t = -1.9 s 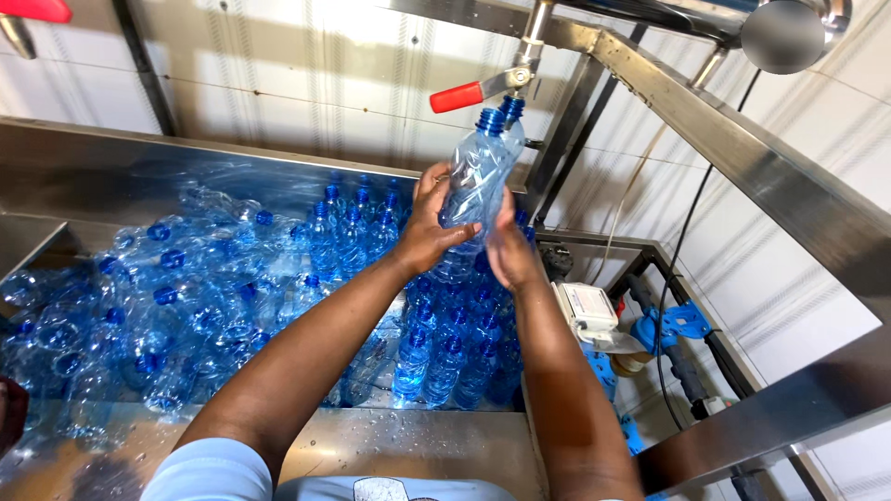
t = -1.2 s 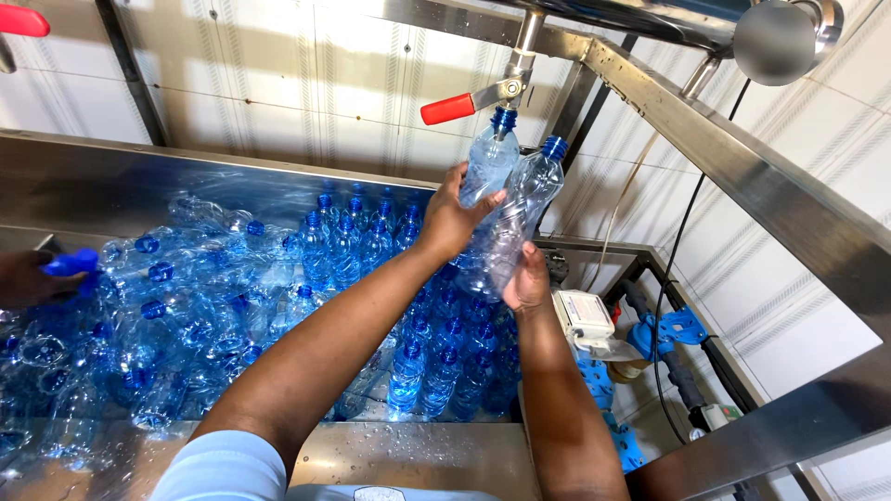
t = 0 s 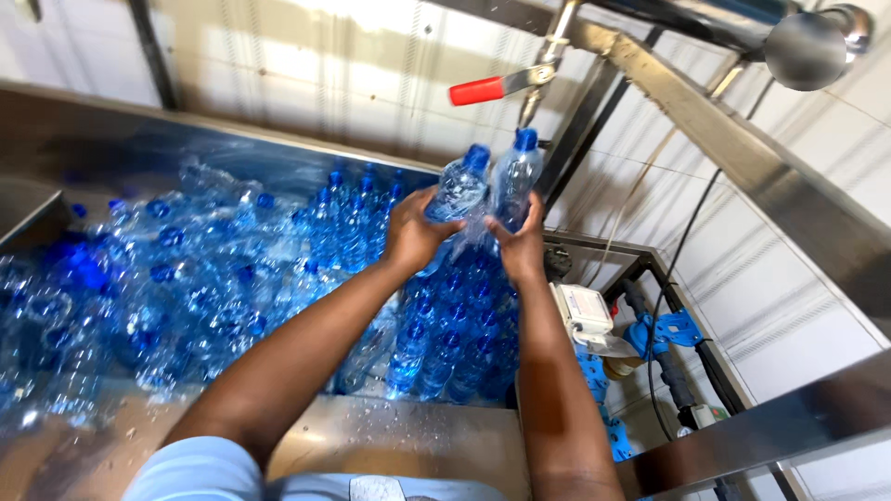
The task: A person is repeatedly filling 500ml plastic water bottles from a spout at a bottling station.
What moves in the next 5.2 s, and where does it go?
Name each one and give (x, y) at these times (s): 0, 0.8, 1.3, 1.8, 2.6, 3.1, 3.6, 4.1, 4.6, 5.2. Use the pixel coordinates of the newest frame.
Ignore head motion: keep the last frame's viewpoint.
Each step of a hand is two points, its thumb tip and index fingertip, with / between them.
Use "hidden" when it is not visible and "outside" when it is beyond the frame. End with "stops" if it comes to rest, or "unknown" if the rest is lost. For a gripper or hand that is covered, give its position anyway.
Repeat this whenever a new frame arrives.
clear blue plastic bottle: (452, 202) (236, 381) (234, 387) (218, 383) stops
clear blue plastic bottle: (514, 184) (518, 176) (513, 175) (511, 165) (512, 172) (505, 175) (515, 154) (514, 164) (515, 162) (446, 198)
clear blue plastic bottle: hidden hidden hidden hidden (291, 294) (441, 202) (557, 183) (544, 178) (547, 179) (518, 171)
left hand: (462, 225)/(438, 192) (255, 392)/(242, 367) (250, 400)/(239, 381) (244, 367)/(186, 316) (309, 326)/(288, 303) (449, 287)/(409, 216) (526, 176)/(471, 130) (536, 188)/(510, 162) (531, 181)/(511, 161) (465, 223)/(437, 191)
right hand: (485, 213)/(529, 189) (489, 182)/(529, 170) (483, 181)/(524, 168) (478, 168)/(523, 157) (470, 182)/(514, 164) (493, 199)/(518, 169) (539, 214)/(518, 192) (538, 192)/(549, 181) (515, 203)/(554, 184) (489, 199)/(531, 177)

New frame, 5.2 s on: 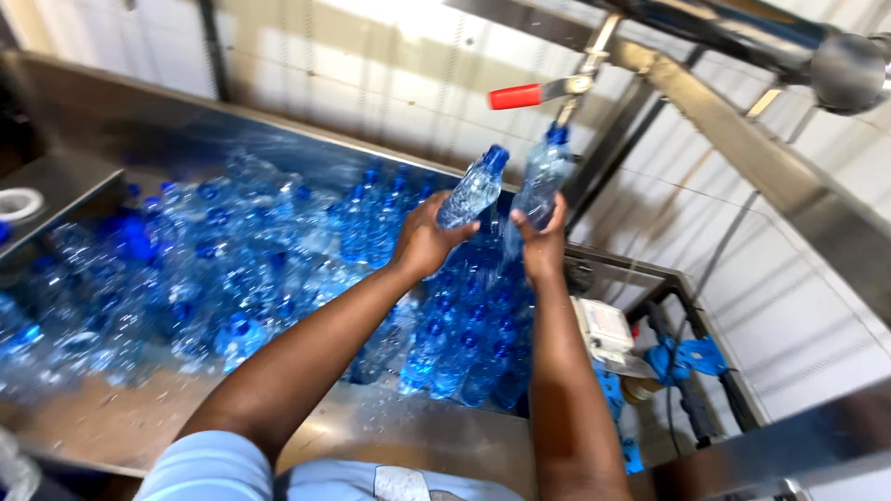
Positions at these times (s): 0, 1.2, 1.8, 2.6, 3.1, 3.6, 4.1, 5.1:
clear blue plastic bottle: (468, 198) (184, 384) (193, 375) stops
clear blue plastic bottle: (540, 181) (545, 183) (550, 174) (550, 179) (566, 154) (543, 174) (545, 176) (503, 187)
clear blue plastic bottle: hidden hidden (93, 313) (432, 176) (521, 164) (581, 198) (574, 193) (544, 197)
left hand: (485, 225)/(461, 194) (224, 399)/(206, 367) (183, 337)/(154, 323) (407, 256)/(392, 187) (526, 232)/(495, 186) (555, 193)/(535, 178) (556, 189)/(525, 173) (507, 209)/(480, 187)
right hand: (510, 206)/(553, 188) (562, 210)/(560, 192) (543, 188)/(554, 185) (529, 183)/(549, 189) (533, 252)/(554, 182) (545, 244)/(543, 203) (549, 229)/(568, 208) (514, 231)/(563, 203)

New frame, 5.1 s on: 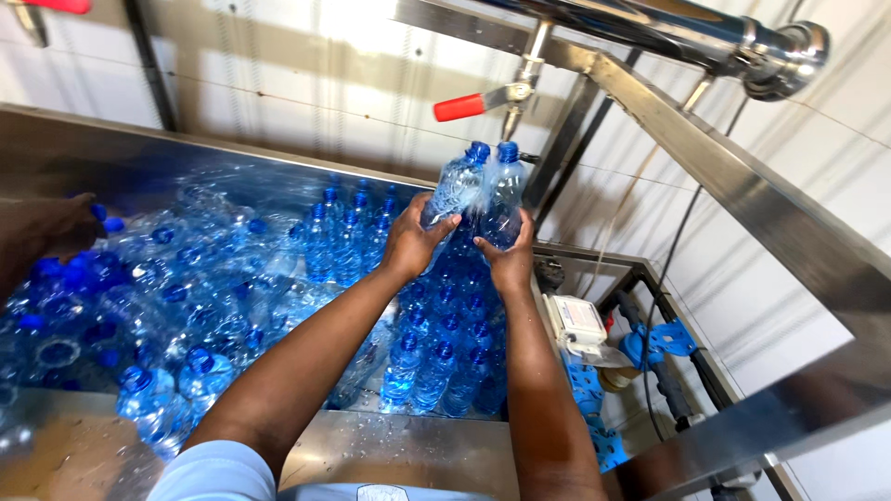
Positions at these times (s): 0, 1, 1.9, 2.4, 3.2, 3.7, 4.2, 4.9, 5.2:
clear blue plastic bottle: (452, 195) (76, 379) (82, 399) (86, 410) stops
clear blue plastic bottle: (501, 199) (504, 190) (498, 194) (495, 193) (484, 193) (488, 190) (484, 178) (487, 182) (457, 206)
clear blue plastic bottle: hidden hidden hidden (359, 374) (407, 222) (445, 197) (498, 219) (516, 216) (503, 209)
left hand: (463, 215)/(436, 195) (93, 393)/(91, 363) (261, 262)/(257, 221) (358, 377)/(325, 360) (434, 274)/(402, 238) (467, 230)/(448, 229) (469, 198)/(452, 185) (510, 207)/(486, 189) (473, 231)/(446, 206)
right hand: (475, 235)/(520, 203) (470, 215)/(526, 211) (452, 227)/(508, 209) (449, 225)/(501, 202) (436, 224)/(488, 202) (458, 225)/(483, 202) (473, 264)/(481, 215) (487, 235)/(511, 218) (471, 237)/(516, 212)

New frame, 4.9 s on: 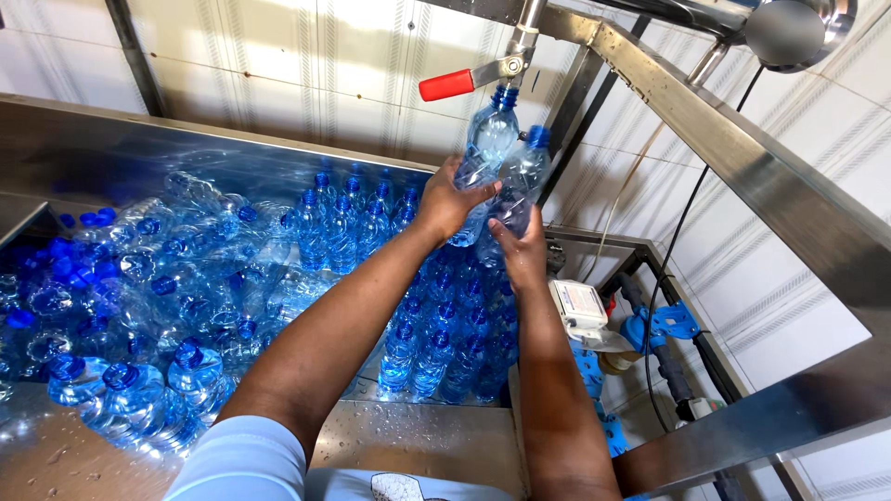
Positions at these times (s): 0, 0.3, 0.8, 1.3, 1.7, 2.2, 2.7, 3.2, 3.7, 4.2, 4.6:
clear blue plastic bottle: (483, 160) (453, 186) (388, 248) (392, 282) (387, 288) (387, 288) hidden hidden hidden hidden hidden
clear blue plastic bottle: (514, 195) (498, 186) (493, 166) (494, 171) (493, 170) (495, 172) (490, 174) (482, 135) (480, 158) stops
clear blue plastic bottle: hidden hidden hidden hidden hidden (334, 356) (409, 253) (504, 189) (515, 200) stops
left hand: (508, 185)/(483, 167) (470, 211)/(443, 186) (410, 278)/(386, 261) (404, 294)/(387, 281) (403, 317)/(375, 308) (385, 363)/(365, 337) (394, 254)/(420, 227) (497, 235)/(531, 234) (494, 181)/(463, 145) (507, 189)/(480, 163) (505, 187)/(481, 160)
right hand: (485, 215)/(509, 197) (469, 217)/(514, 191) (535, 183)/(489, 165) (540, 196)/(490, 181) (531, 190)/(488, 179) (531, 176)/(487, 175) (515, 172)/(481, 172) (518, 214)/(481, 191) (515, 231)/(490, 207) (485, 227)/(505, 208) (476, 229)/(504, 210)

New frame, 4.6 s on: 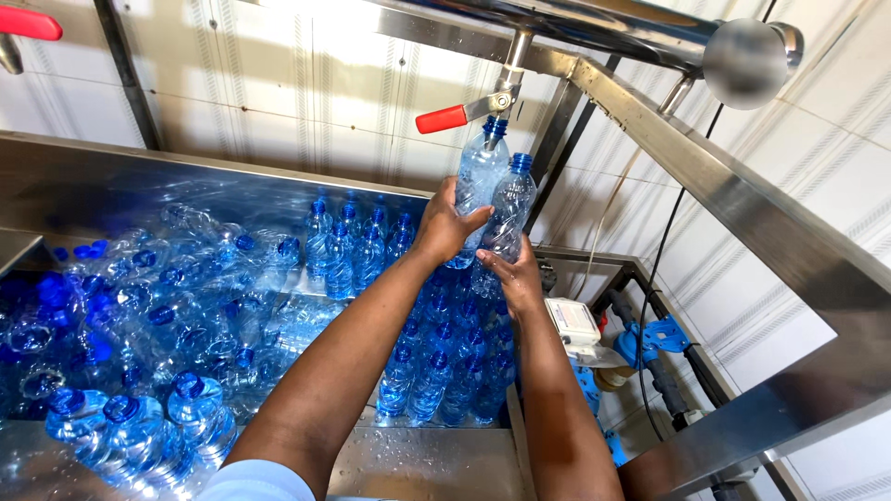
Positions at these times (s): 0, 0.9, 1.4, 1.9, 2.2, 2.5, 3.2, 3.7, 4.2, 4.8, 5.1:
clear blue plastic bottle: (476, 185) (438, 209) (372, 326) (387, 319) (384, 315) (384, 315) hidden hidden hidden hidden hidden
clear blue plastic bottle: (505, 220) (493, 206) (487, 192) (492, 196) (490, 194) (483, 190) stops
red valve lever handle: (441, 120) (441, 120) (441, 120) (441, 120) (441, 120) (441, 120) (475, 147) (474, 145) stops
left hand: (495, 209)/(472, 184) (450, 239)/(428, 212) (393, 337)/(367, 321) (400, 339)/(381, 321) (380, 327)/(362, 305) (431, 141)/(405, 88) (491, 133)/(479, 137) stops
right hand: (470, 249)/(496, 230) (467, 235)/(510, 205) (442, 220)/(492, 191) (456, 229)/(498, 201) (453, 228)/(497, 199) (452, 219)/(489, 190) (449, 217)/(484, 184) (447, 217)/(491, 186) (448, 216)/(489, 181) (451, 216)/(495, 187) (453, 215)/(496, 187)

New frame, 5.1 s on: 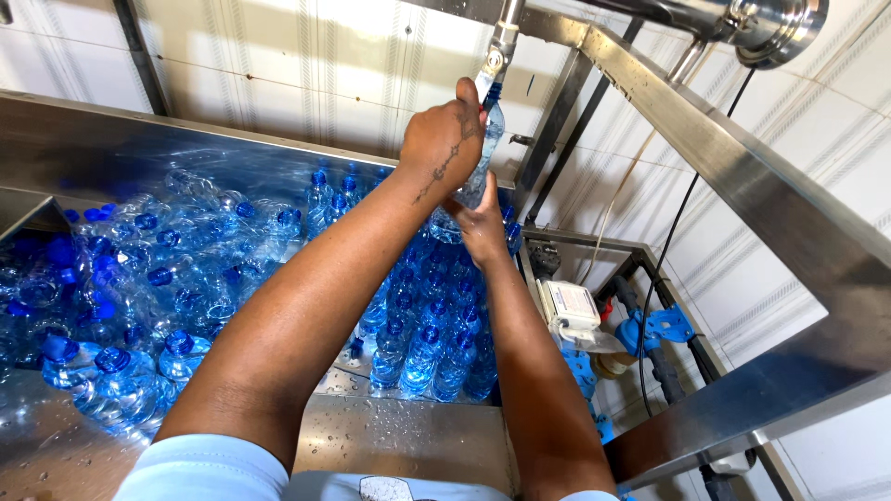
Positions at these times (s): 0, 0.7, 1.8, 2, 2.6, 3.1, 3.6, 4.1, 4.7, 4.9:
clear blue plastic bottle: (475, 164) (468, 177) (381, 319) (384, 321) (383, 332) hidden hidden hidden hidden hidden
clear blue plastic bottle: hidden hidden outside outside outside outside outside (190, 222) (311, 349) (317, 403)
red valve lever handle: (466, 117) hidden (459, 64) stops
left hand: (485, 112)/(469, 107) (467, 69)/(456, 83) (389, 344)/(376, 320) (392, 343)/(381, 317) (387, 349)/(372, 323) (313, 388)/(319, 367) (118, 303)/(105, 275) (271, 276)/(270, 247) (365, 375)/(342, 334) (354, 417)/(338, 376)
right hand: (440, 194)/(491, 168) (436, 188)/(482, 159) (385, 299)/(397, 274) (380, 298)/(390, 276) (366, 300)/(371, 277) (242, 322)/(231, 301) (126, 306)/(151, 263) (267, 287)/(291, 250) (334, 362)/(354, 345) (320, 421)/(346, 379)

